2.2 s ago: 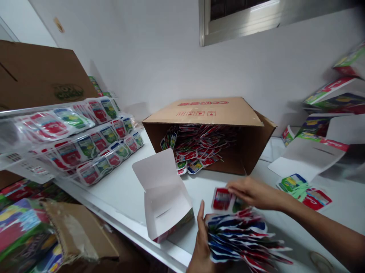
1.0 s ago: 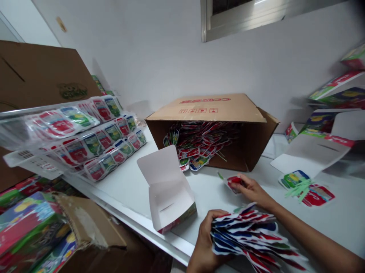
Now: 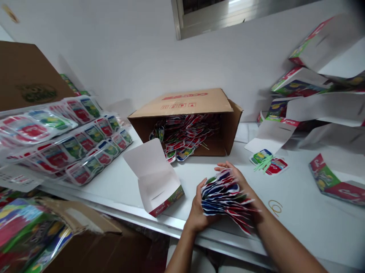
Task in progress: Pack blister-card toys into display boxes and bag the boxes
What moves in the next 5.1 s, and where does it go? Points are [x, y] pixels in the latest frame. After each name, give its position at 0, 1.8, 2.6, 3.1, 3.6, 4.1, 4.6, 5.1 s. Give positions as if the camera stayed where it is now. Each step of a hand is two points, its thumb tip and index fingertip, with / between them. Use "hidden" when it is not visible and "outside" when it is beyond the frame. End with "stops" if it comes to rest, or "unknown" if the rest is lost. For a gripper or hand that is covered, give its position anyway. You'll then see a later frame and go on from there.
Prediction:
stack of blister-card toys: [225, 197] [219, 189] [222, 194] [221, 191] [220, 192] [206, 182] [155, 176] [154, 176]
left hand: [223, 215]/[207, 181] [218, 203]/[203, 182] [221, 225]/[210, 182] [217, 218]/[210, 180] unknown
right hand: [223, 162]/[216, 166] [233, 164]/[221, 166] [231, 212]/[236, 171] [232, 206]/[223, 173] [229, 207]/[220, 184] [210, 186]/[208, 173] [153, 175]/[159, 168] unknown

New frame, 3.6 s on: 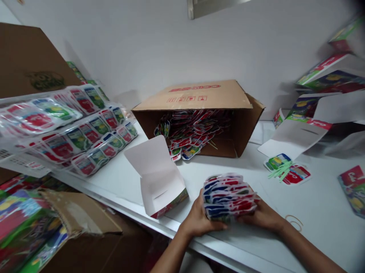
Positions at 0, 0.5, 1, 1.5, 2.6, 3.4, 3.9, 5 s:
red and green Cola/Sprite display box: [163, 191] [163, 191] [163, 191] [163, 191] [182, 205] [191, 209] [196, 214] [222, 222]
stack of blister-card toys: [228, 197] [213, 187] [158, 175] [157, 174] [182, 190] [191, 197] [199, 194] [220, 216]
right hand: [239, 218]/[230, 191] [220, 194]/[217, 178] [155, 175]/[163, 167] unknown

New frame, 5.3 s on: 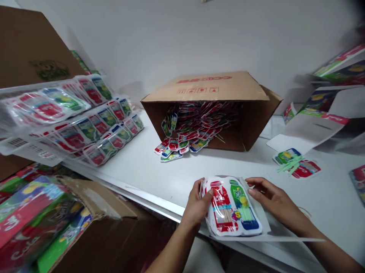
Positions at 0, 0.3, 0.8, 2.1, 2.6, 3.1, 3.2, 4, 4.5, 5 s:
left hand: [213, 187]/[205, 177] [214, 190]/[205, 178] [200, 187]/[204, 180] [210, 196]/[214, 201] [219, 210]/[211, 196] [211, 192]/[208, 183] [210, 192]/[207, 183] [216, 178]/[219, 176] [219, 180]/[219, 178] [221, 180]/[220, 178]
right hand: [249, 190]/[246, 183] [238, 193]/[228, 181] [221, 213]/[206, 202] [248, 201]/[241, 198] [252, 207]/[249, 194] [227, 198]/[218, 177] [221, 195]/[215, 178] [230, 181]/[224, 173] [236, 179]/[232, 181] [237, 177]/[236, 176]

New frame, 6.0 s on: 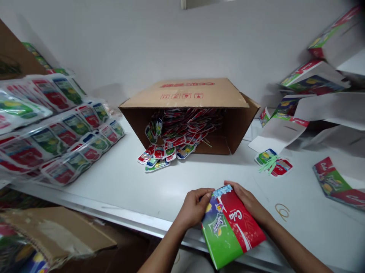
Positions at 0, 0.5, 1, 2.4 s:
red and green Cola/Sprite display box: [230, 224] [235, 226] [242, 227] [247, 237]
left hand: [213, 193]/[218, 191] [211, 194]/[214, 191] [238, 198]/[221, 195] [237, 197]/[223, 191]
right hand: [234, 184]/[224, 183] [247, 201]/[234, 190] [245, 216]/[236, 198] [254, 207]/[238, 196]

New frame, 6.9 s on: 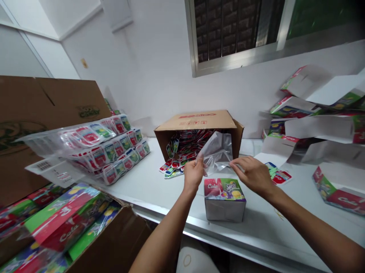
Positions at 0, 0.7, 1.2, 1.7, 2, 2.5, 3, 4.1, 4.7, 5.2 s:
clear plastic bag: [217, 154] [216, 148] [217, 153] [219, 168] [220, 174] [222, 180] [223, 182] [225, 179] [227, 183] [228, 193]
left hand: [202, 154]/[206, 167] [211, 154]/[203, 147] [196, 152]/[196, 153] [200, 167]/[200, 162] [205, 196]/[205, 181] [215, 211]/[209, 185] [218, 202]/[210, 182] [218, 201]/[210, 177] [218, 206]/[210, 187] [223, 215]/[209, 185]
right hand: [231, 167]/[229, 165] [230, 154]/[226, 149] [235, 155]/[229, 154] [241, 177]/[236, 171] [250, 199]/[244, 190] [255, 210]/[249, 199] [267, 195]/[250, 174] [252, 191]/[242, 176] [241, 212]/[241, 188] [237, 218]/[232, 196]

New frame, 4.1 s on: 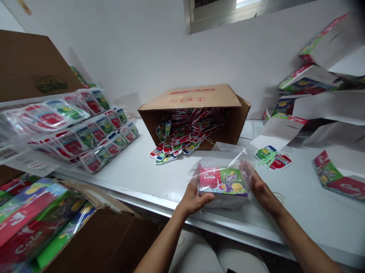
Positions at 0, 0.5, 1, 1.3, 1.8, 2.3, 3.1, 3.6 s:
red and green Cola/Sprite display box: [222, 187] [222, 186] [222, 187] [223, 185] [225, 187] [225, 187] [215, 173] [213, 176]
clear plastic bag: [222, 170] [224, 172] [224, 184] [224, 183] [225, 185] [225, 185] [215, 172] [214, 181]
left hand: [214, 196]/[204, 167] [213, 199]/[204, 177] [218, 208]/[203, 174] [213, 202]/[194, 165] [206, 179]/[205, 170] [217, 215]/[196, 165] [204, 166]/[201, 160] [205, 190]/[196, 184]
right hand: [253, 183]/[240, 164] [238, 203]/[238, 176] [233, 209]/[228, 184] [249, 200]/[241, 168] [254, 184]/[249, 166] [261, 200]/[253, 158] [234, 178]/[228, 166] [232, 190]/[235, 197]

